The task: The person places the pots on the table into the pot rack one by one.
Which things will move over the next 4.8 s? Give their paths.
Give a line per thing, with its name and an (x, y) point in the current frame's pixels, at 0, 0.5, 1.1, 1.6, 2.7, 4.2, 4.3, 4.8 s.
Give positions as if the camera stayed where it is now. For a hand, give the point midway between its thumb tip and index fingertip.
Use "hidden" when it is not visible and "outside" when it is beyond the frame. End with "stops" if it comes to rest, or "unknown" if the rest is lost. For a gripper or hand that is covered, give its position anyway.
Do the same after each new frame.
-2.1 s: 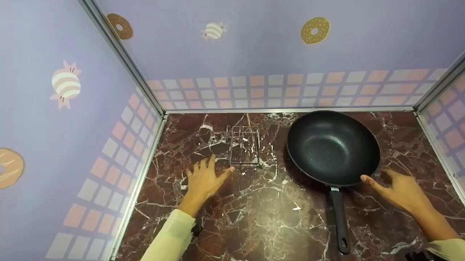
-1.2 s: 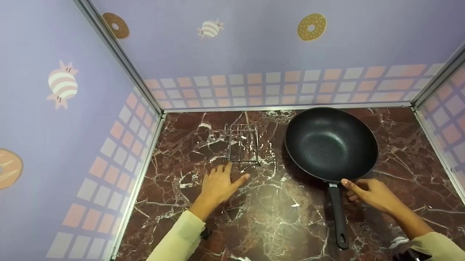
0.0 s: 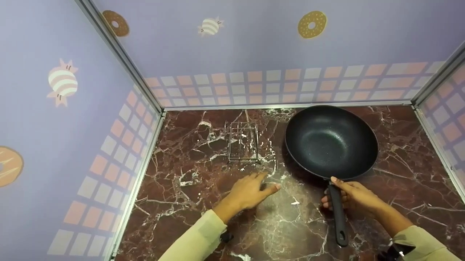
left hand: (270, 174) (283, 180) (307, 197) (327, 212) (349, 221) stops

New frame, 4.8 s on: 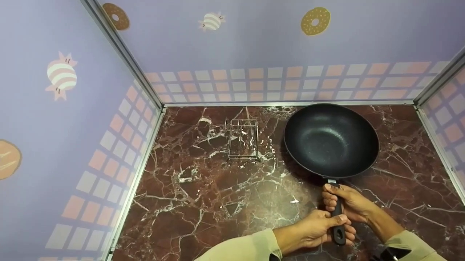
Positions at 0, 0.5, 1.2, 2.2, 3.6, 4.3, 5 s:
black frying pan: (331, 143) (332, 137) (334, 130) (325, 118) (305, 98) (291, 86) (278, 78)
left hand: (346, 217) (342, 213) (334, 211) (319, 204) (296, 195) (282, 188) (273, 183)
right hand: (327, 187) (324, 185) (321, 182) (308, 175) (288, 164) (274, 157) (260, 155)

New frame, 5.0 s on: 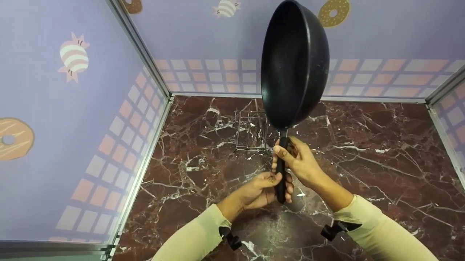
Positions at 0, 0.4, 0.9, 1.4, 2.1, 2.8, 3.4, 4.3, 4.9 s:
black frying pan: (295, 68) (282, 72) (274, 74) (265, 77) (259, 78) (255, 79) (253, 81) (245, 85) (243, 86)
left hand: (284, 175) (272, 176) (263, 175) (255, 175) (245, 173) (242, 174) (239, 176) (236, 178) (232, 178)
right hand: (272, 146) (263, 146) (255, 145) (248, 146) (240, 146) (238, 146) (236, 148) (232, 151) (230, 151)

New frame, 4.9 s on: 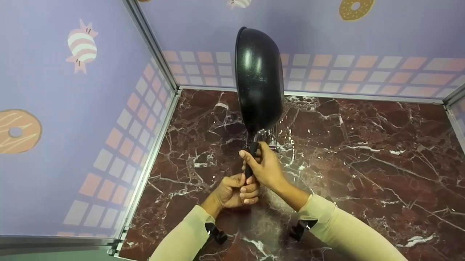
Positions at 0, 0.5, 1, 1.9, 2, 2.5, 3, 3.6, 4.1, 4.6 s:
black frying pan: (259, 82) (258, 83) (256, 84) (259, 91) (260, 91) (255, 93) (253, 93) (252, 95) (252, 96) (252, 100)
right hand: (242, 148) (241, 149) (240, 149) (240, 152) (240, 152) (239, 153) (237, 153) (237, 153) (237, 154) (238, 157)

